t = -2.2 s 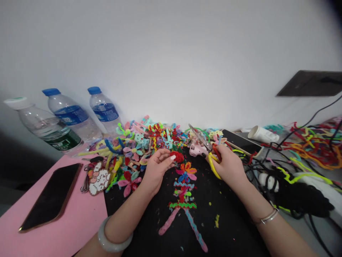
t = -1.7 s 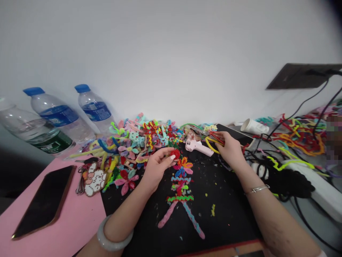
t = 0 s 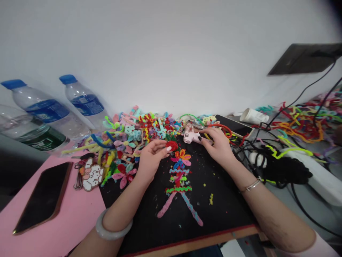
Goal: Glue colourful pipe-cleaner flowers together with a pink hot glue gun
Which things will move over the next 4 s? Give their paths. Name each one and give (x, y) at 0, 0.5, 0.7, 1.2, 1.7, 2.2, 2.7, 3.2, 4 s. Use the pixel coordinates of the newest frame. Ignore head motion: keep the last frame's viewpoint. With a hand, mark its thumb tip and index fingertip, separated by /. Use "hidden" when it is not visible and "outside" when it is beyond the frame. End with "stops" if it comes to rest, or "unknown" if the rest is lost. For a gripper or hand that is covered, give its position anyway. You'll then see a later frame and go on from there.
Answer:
small red pipe-cleaner coil: (172, 146) (184, 160) (184, 160) (182, 153) (182, 155) (181, 155) (181, 155) (181, 154) (180, 152)
left hand: (170, 148)/(166, 143) (182, 161)/(178, 154) (181, 159)/(178, 153) (176, 159)/(176, 151) (176, 154)/(176, 150) (176, 155)/(176, 151) (177, 155)/(175, 148) (178, 155)/(176, 148) (173, 152)/(175, 149)
right hand: (202, 140)/(199, 134) (189, 156)/(185, 158) (189, 154)/(187, 156) (192, 153)/(185, 151) (189, 157)/(187, 155) (189, 155)/(187, 153) (188, 154)/(185, 152) (187, 156)/(183, 153) (189, 157)/(185, 151)

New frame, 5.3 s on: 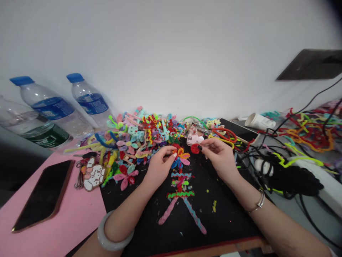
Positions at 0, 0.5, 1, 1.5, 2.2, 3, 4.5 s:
small red pipe-cleaner coil: (195, 149) (185, 161) (185, 161) (195, 150) (179, 165) stops
orange, blue and pink pipe-cleaner flower: (181, 158) (183, 157) (183, 157) (175, 152) (173, 149) (170, 149) (176, 150)
pink hot glue gun: (196, 138) (196, 138) (196, 138) (196, 138) (200, 133) (197, 149) (210, 141)
left hand: (176, 154)/(177, 151) (182, 156)/(183, 153) (184, 161)/(181, 152) (172, 149)/(171, 146) (172, 149)/(168, 141) (172, 150)/(169, 143) (175, 154)/(170, 147)
right hand: (200, 149)/(200, 146) (191, 158)/(189, 158) (190, 160)/(188, 157) (200, 150)/(198, 147) (205, 141)/(202, 136) (195, 158)/(192, 157) (203, 150)/(200, 143)

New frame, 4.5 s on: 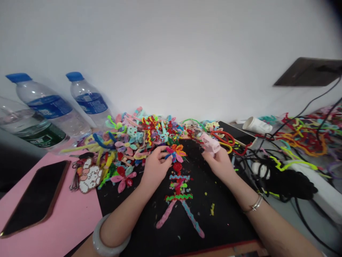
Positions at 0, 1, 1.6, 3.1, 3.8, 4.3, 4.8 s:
pink hot glue gun: (209, 143) (188, 149) (189, 150) (193, 154) stops
left hand: (173, 156)/(169, 149) (190, 164)/(189, 153) (193, 163)/(190, 153) (199, 163)/(190, 152) stops
right hand: (202, 152)/(199, 146) (188, 169)/(191, 142) (189, 169)/(193, 144) (243, 160)/(236, 162) (238, 163)/(233, 165) (231, 159)/(235, 158) unknown

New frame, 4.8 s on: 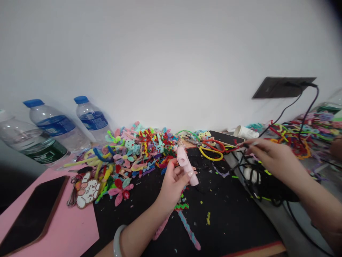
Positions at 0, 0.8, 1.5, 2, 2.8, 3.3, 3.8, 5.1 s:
long translucent glue stick: hidden (204, 145) (247, 173) (248, 179) (249, 182) (248, 178) (248, 183) (244, 179)
left hand: (192, 172)/(183, 160) (193, 173)/(183, 162) (195, 174)/(183, 168) (197, 175)/(185, 169) (196, 175)/(187, 170) (196, 175)/(187, 170) (196, 176)/(188, 169) (191, 173)/(185, 165)

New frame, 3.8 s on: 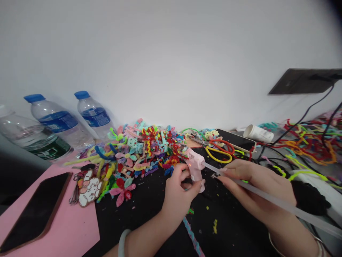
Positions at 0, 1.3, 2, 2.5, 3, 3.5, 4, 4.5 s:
orange, blue and pink pipe-cleaner flower: (172, 164) (172, 164) (172, 164) (175, 164) (173, 166) (177, 169) stops
pink hot glue gun: (194, 163) (191, 159) (215, 154) (212, 161) (210, 160) (210, 162) (207, 165) (206, 166)
long translucent glue stick: (270, 198) (261, 189) (277, 168) (267, 143) (263, 145) (258, 144) (259, 151) (257, 153)
left hand: (203, 181)/(194, 172) (198, 177)/(190, 167) (190, 181)/(193, 185) (171, 169)/(168, 173) (166, 163)/(167, 164) (175, 168)/(170, 166) (176, 170)/(172, 165) (176, 169)/(172, 164)
right hand: (223, 176)/(227, 179) (210, 170)/(214, 158) (209, 159)/(205, 165) (207, 170)/(218, 178) (205, 169)/(212, 177) (204, 171)/(209, 178) (200, 174)/(197, 167) (200, 175)/(196, 168)

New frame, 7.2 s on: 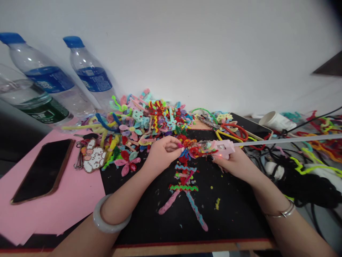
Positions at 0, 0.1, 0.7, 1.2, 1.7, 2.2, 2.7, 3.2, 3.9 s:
long translucent glue stick: (287, 140) (287, 140) (286, 139) (286, 139) (287, 139) (287, 143) (287, 156) (288, 150) (286, 139)
right hand: (211, 156)/(210, 154) (211, 156)/(210, 155) (210, 157)/(213, 157) (211, 156)/(213, 158) (210, 156)/(214, 159) (211, 156)/(213, 158) (211, 159)/(215, 161) (212, 156)/(213, 154) (210, 154)/(217, 161)

